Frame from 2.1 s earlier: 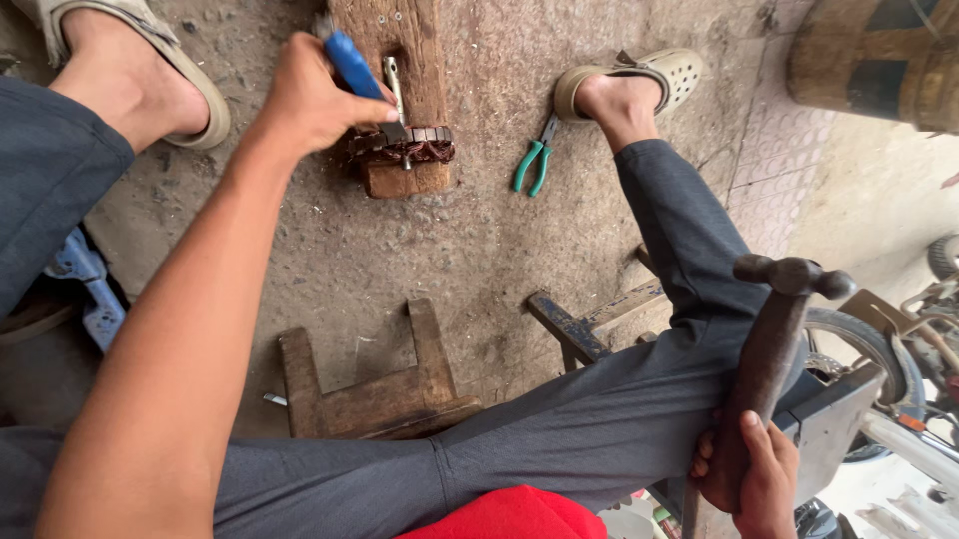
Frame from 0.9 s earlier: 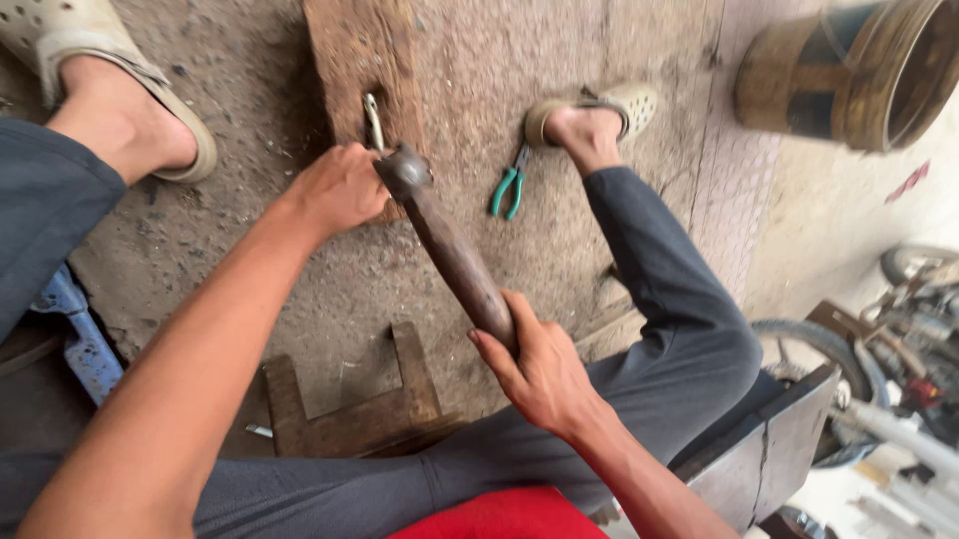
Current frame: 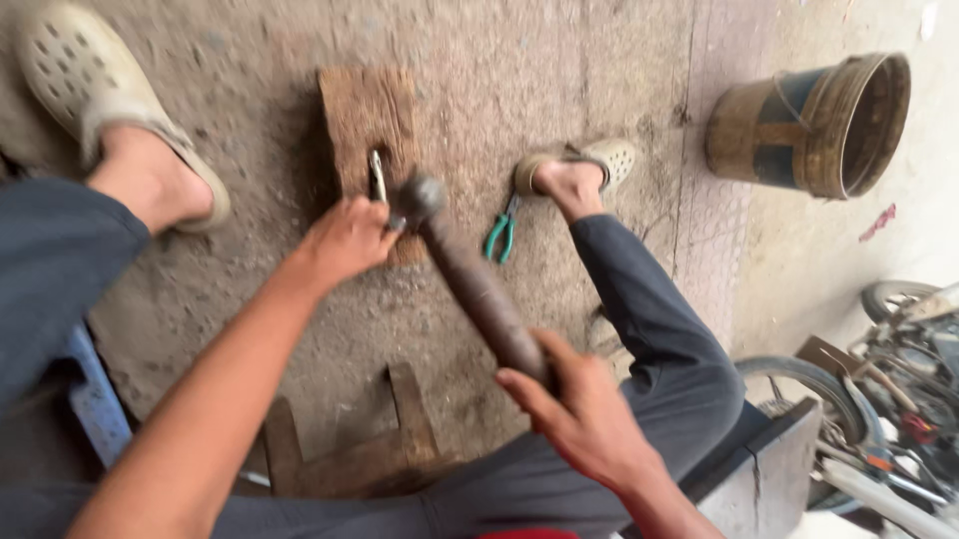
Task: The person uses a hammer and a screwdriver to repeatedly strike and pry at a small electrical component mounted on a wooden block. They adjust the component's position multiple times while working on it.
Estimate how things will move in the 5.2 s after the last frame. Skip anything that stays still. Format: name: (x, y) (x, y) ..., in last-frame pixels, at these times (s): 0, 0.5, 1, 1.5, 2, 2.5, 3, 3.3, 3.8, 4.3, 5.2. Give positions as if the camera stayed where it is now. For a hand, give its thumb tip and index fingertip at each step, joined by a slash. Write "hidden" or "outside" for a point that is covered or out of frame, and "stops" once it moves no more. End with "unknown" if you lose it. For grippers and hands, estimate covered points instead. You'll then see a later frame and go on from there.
ball-peen hammer with wooden handle: (474, 284) (577, 331) (744, 429) (767, 405) (776, 395) (767, 399) (604, 309) (465, 324) (558, 308) (689, 384) (762, 411)
blue-handled flat screwdriver (chisel): (394, 223) (393, 206) (377, 193) (361, 168) (406, 193) (416, 213) (419, 227) (423, 226) (423, 214) (396, 186) (360, 164)
copper-wound motor stator with shaft: (384, 202) (384, 202) (397, 234) (386, 220) (386, 220) (386, 220) (386, 220) (386, 220) (386, 220) (412, 216) (400, 225)
left hand: (393, 222)/(381, 221) (392, 221)/(393, 219) (391, 230)/(398, 212) (377, 185)/(380, 172) (410, 204)/(403, 208) (410, 210)/(413, 209) (406, 222)/(416, 216) (412, 218)/(413, 218) (411, 221)/(418, 210) (405, 197)/(399, 198) (385, 188)/(379, 179)
right hand: (511, 380)/(522, 356) (593, 400)/(584, 392) (741, 461)/(701, 453) (773, 446)/(724, 435) (786, 435)/(735, 425) (777, 434)/(727, 422) (565, 409)/(571, 385) (478, 395)/(484, 385) (527, 380)/(528, 367) (675, 455)/(678, 443) (733, 451)/(721, 452)

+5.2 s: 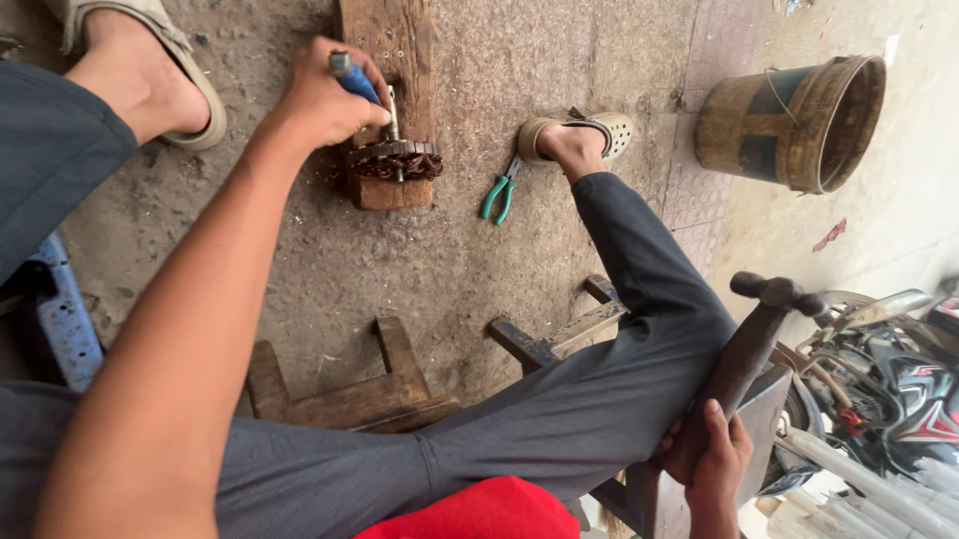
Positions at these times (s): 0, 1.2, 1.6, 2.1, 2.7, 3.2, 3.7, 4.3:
ball-peen hammer with wooden handle: (739, 367) (723, 376) (605, 314) (474, 205) (544, 183) (680, 270) (729, 370) (739, 390)
blue-handled flat screwdriver (chisel): (361, 87) (372, 122) (381, 145) (405, 173) (403, 162) (397, 135) (355, 111) (323, 141)
copper-wound motor stator with shaft: (397, 159) (410, 157) (397, 164) (397, 164) (397, 164) (397, 164) (397, 164) (379, 135)
left hand: (384, 117)/(380, 106) (386, 125)/(383, 128) (397, 146)/(389, 128) (415, 150)/(409, 163) (413, 176)/(406, 161) (413, 140)/(379, 127) (391, 99)/(381, 110) (336, 161)/(331, 131)
right hand: (710, 405)/(697, 408) (689, 410)/(678, 414) (589, 376)/(588, 364) (501, 280)/(509, 270) (533, 288)/(540, 268) (684, 341)/(667, 341) (703, 408)/(682, 409) (701, 430)/(672, 439)

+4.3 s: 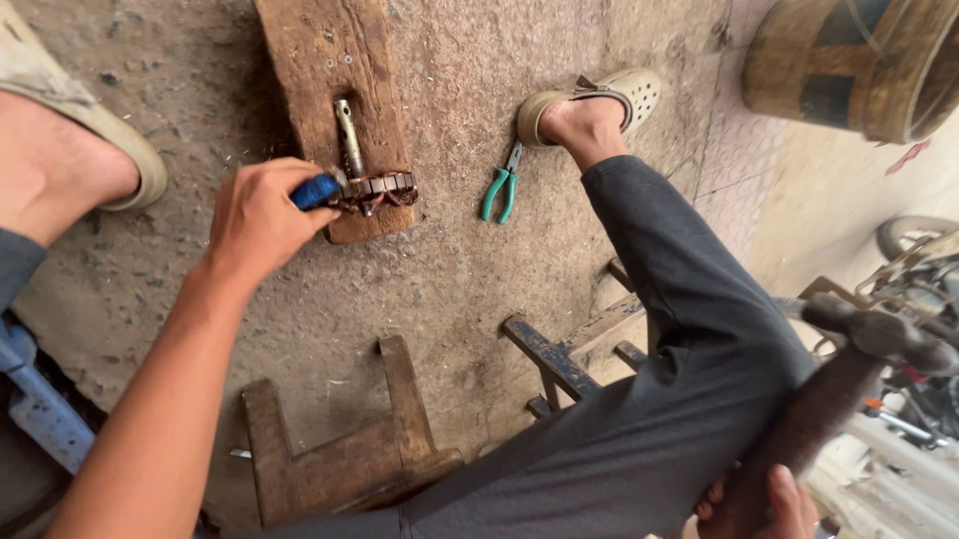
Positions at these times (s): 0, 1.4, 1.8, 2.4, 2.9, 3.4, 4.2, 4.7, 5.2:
ball-peen hammer with wooden handle: (809, 419) (558, 203) (489, 247) stops
blue-handled flat screwdriver (chisel): (316, 190) (395, 297) (421, 295) (422, 201) (416, 191) (400, 187) (403, 190) (437, 269) (413, 250)
copper-wound motor stator with shaft: (370, 190) (408, 231) (408, 231) (381, 194) (368, 189) (363, 190) (361, 187) (373, 192) (397, 186)
left hand: (333, 209)/(323, 178) (392, 311)/(361, 308) (411, 303)/(408, 296) (349, 183)/(349, 151) (360, 180)/(359, 155) (368, 187)/(362, 166) (374, 180)/(366, 164) (354, 193)/(352, 158) (344, 195)/(335, 165)
right hand: (762, 461)/(728, 463) (554, 267)/(579, 246) (426, 292)/(417, 238) (437, 212)/(431, 195) (433, 197)/(433, 194) (422, 165)/(434, 174) (400, 194)/(432, 199) (440, 277)/(432, 267) (419, 263)/(413, 253)

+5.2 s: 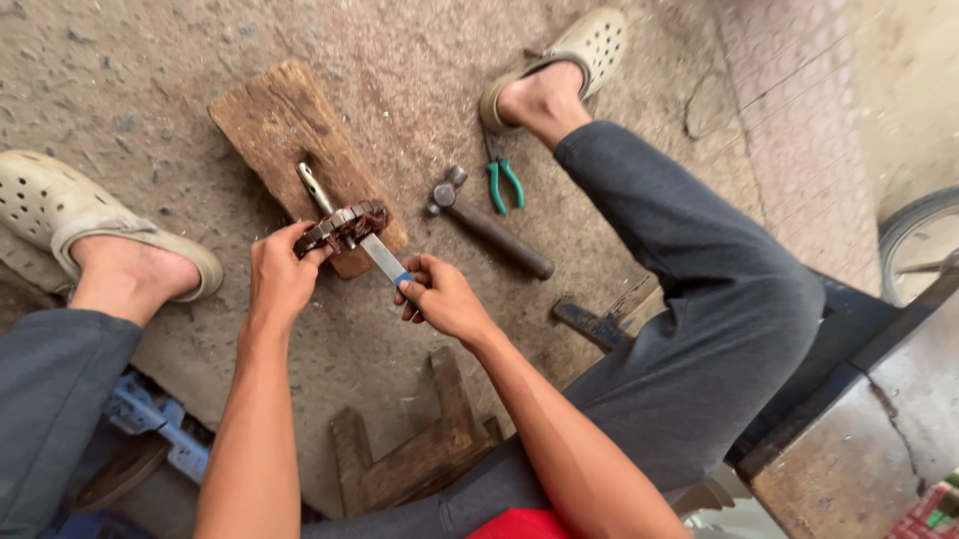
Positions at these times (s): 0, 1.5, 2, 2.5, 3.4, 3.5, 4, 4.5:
blue-handled flat screwdriver (chisel): (397, 273) (372, 257) (359, 249) hidden hidden hidden (319, 215) (348, 230)
copper-wound motor stator with shaft: (342, 228) (327, 240) (334, 239) (326, 236) (317, 234) (315, 235) (349, 209) (361, 179)
left hand: (326, 245)/(313, 224) (331, 253)/(312, 228) (331, 253)/(313, 228) (329, 250)/(314, 224) (328, 249)/(309, 223) (336, 247)/(310, 210) (347, 209)/(347, 209) (350, 217)/(361, 186)
right hand: (404, 283)/(400, 275) (395, 276)/(374, 253) (387, 262)/(363, 243) (356, 270)/(345, 251) (360, 231)/(349, 222) (354, 235)/(349, 229) (329, 235)/(303, 213) (494, 243)/(516, 206)

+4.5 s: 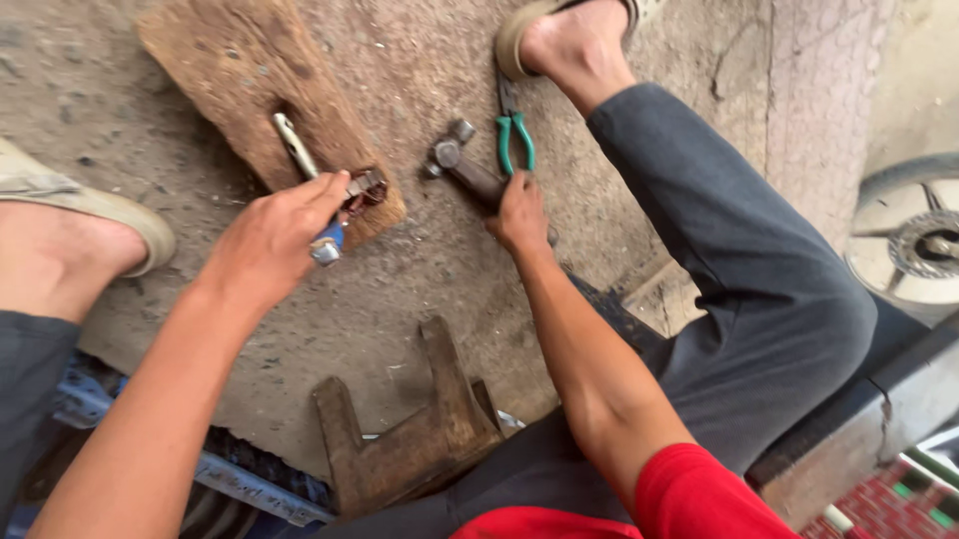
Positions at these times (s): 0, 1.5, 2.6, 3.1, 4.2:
ball-peen hammer with wooden handle: (479, 183) (497, 333) (545, 349) (623, 369) (628, 338)
blue-handled flat screwdriver (chisel): (331, 237) (350, 206) (398, 196) (335, 141) (225, 217)
copper-wound motor stator with shaft: (354, 192) (339, 246) (339, 246) (339, 246) (326, 216)
left hand: (334, 221)/(347, 180) (340, 233)/(347, 214) (370, 229)/(372, 205) (339, 182)/(340, 177) (279, 234)/(268, 208)
right hand: (487, 222)/(515, 181) (458, 461)/(458, 393) (553, 455)/(540, 420) (634, 413)/(597, 404) (651, 360)/(604, 364)

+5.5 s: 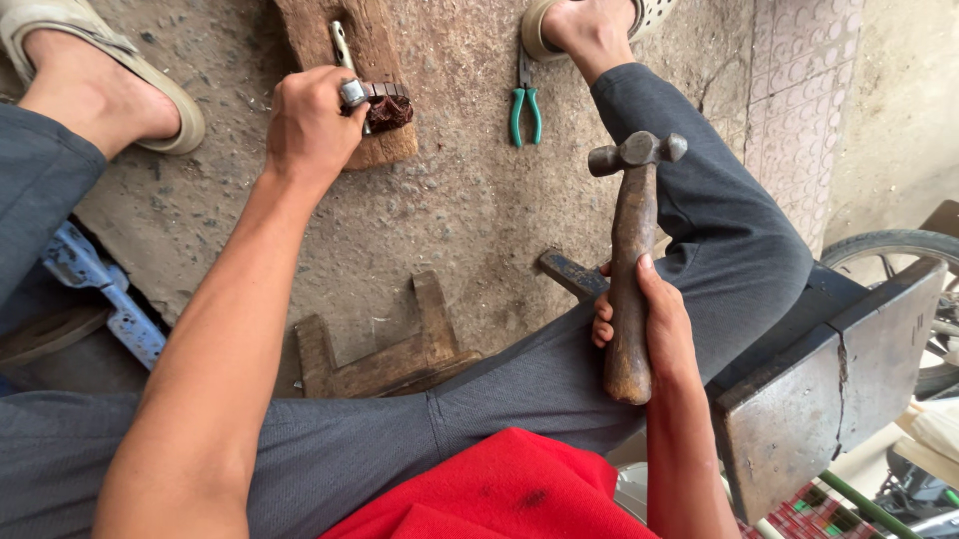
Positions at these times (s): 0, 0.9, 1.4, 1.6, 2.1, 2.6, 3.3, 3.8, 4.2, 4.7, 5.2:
ball-peen hammer with wooden handle: (632, 258) (547, 216) (460, 180) (503, 113) (464, 172) (479, 143) (656, 240) (794, 328) (776, 322) stops
blue-handled flat screwdriver (chisel): (352, 94) (380, 97) (387, 123) (391, 126) (392, 136) (384, 128) (396, 97) (396, 74) (383, 67) (322, 88) (344, 119)
copper-wound motor stator with shaft: (378, 106) (375, 125) (375, 125) (375, 125) (375, 125) (375, 125) (375, 125) (375, 125) (375, 125) (375, 121) (381, 116)
left hand: (364, 98)/(357, 85) (378, 117)/(367, 106) (379, 130)/(383, 113) (379, 139)/(385, 119) (365, 140)/(387, 123) (362, 116)/(375, 97) (390, 115)/(387, 114) (398, 92)/(383, 80) (393, 76)/(372, 69) (347, 88)/(320, 89) (366, 110)/(346, 108)
right hand: (651, 255)/(606, 271) (533, 300)/(541, 308) (489, 246)/(513, 233) (506, 233)/(527, 216) (484, 227)/(510, 221) (501, 243)/(524, 237) (636, 308)/(630, 308) (765, 371)/(726, 361) (763, 355)/(718, 348) (770, 352)/(717, 345) (775, 354)/(718, 343)

